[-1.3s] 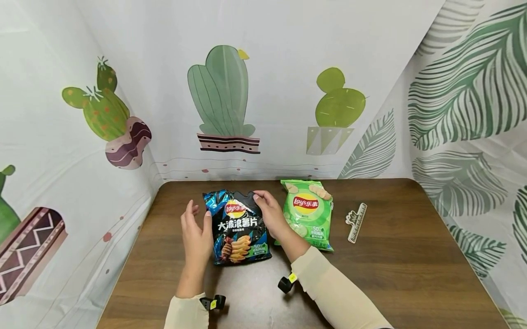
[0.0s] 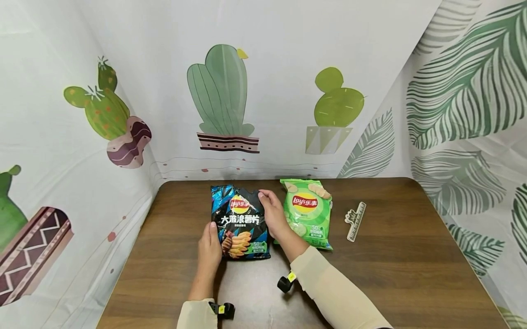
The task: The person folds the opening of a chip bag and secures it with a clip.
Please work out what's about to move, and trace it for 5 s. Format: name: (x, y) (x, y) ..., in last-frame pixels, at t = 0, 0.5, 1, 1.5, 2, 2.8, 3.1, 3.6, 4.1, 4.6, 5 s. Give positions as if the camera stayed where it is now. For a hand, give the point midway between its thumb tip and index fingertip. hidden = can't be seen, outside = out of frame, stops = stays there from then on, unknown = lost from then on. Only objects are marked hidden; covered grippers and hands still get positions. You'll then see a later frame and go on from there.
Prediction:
right hand: (260, 193) (259, 195) (258, 200) (255, 209) (253, 213) stops

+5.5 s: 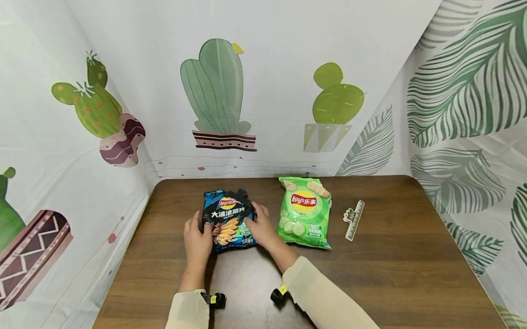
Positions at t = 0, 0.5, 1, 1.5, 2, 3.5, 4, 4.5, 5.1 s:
left hand: (204, 217) (209, 215) (218, 214) (231, 213) (239, 213) (265, 214) (269, 210) (272, 207) (276, 207)
right hand: (251, 210) (251, 206) (253, 204) (260, 202) (269, 199) (303, 198) (314, 196) (321, 196) (331, 196)

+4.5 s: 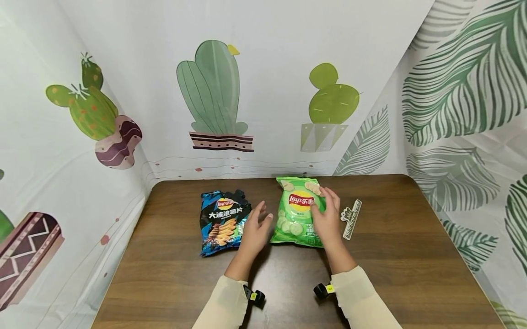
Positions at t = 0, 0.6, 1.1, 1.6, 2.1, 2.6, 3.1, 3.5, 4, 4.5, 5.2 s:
left hand: (269, 207) (274, 207) (277, 210) (280, 212) (281, 212) (280, 212) (280, 211) (279, 210) (276, 209) (272, 204) (259, 190)
right hand: (319, 196) (328, 195) (330, 197) (328, 198) (327, 198) (321, 198) (318, 198) (316, 198) stops

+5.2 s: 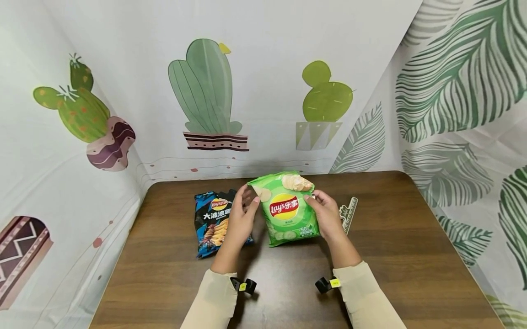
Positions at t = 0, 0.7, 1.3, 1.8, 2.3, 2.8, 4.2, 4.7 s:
left hand: (254, 190) (252, 180) (265, 177) (274, 180) (271, 181) (270, 180) (270, 184) (270, 186)

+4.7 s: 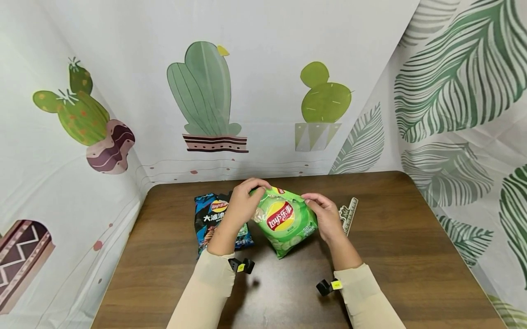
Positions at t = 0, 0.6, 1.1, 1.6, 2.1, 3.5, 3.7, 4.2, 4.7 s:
right hand: (306, 199) (305, 196) (305, 199) (306, 200) (308, 197) (332, 203) (335, 204) (337, 208) (338, 213)

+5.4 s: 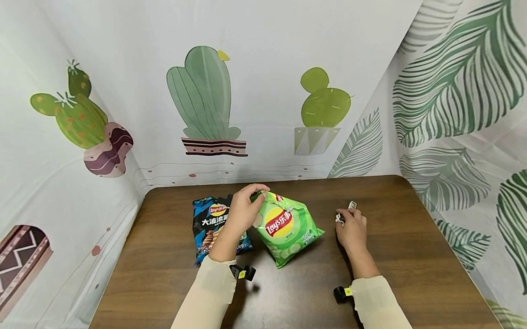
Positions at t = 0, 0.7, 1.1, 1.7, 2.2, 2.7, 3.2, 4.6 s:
white bag clip: (347, 217) (345, 216) (347, 215) (349, 218) (348, 218) (346, 220) (346, 218) (334, 209)
right hand: (341, 217) (344, 213) (347, 212) (358, 212) (356, 214) (355, 213) (355, 210) (342, 204)

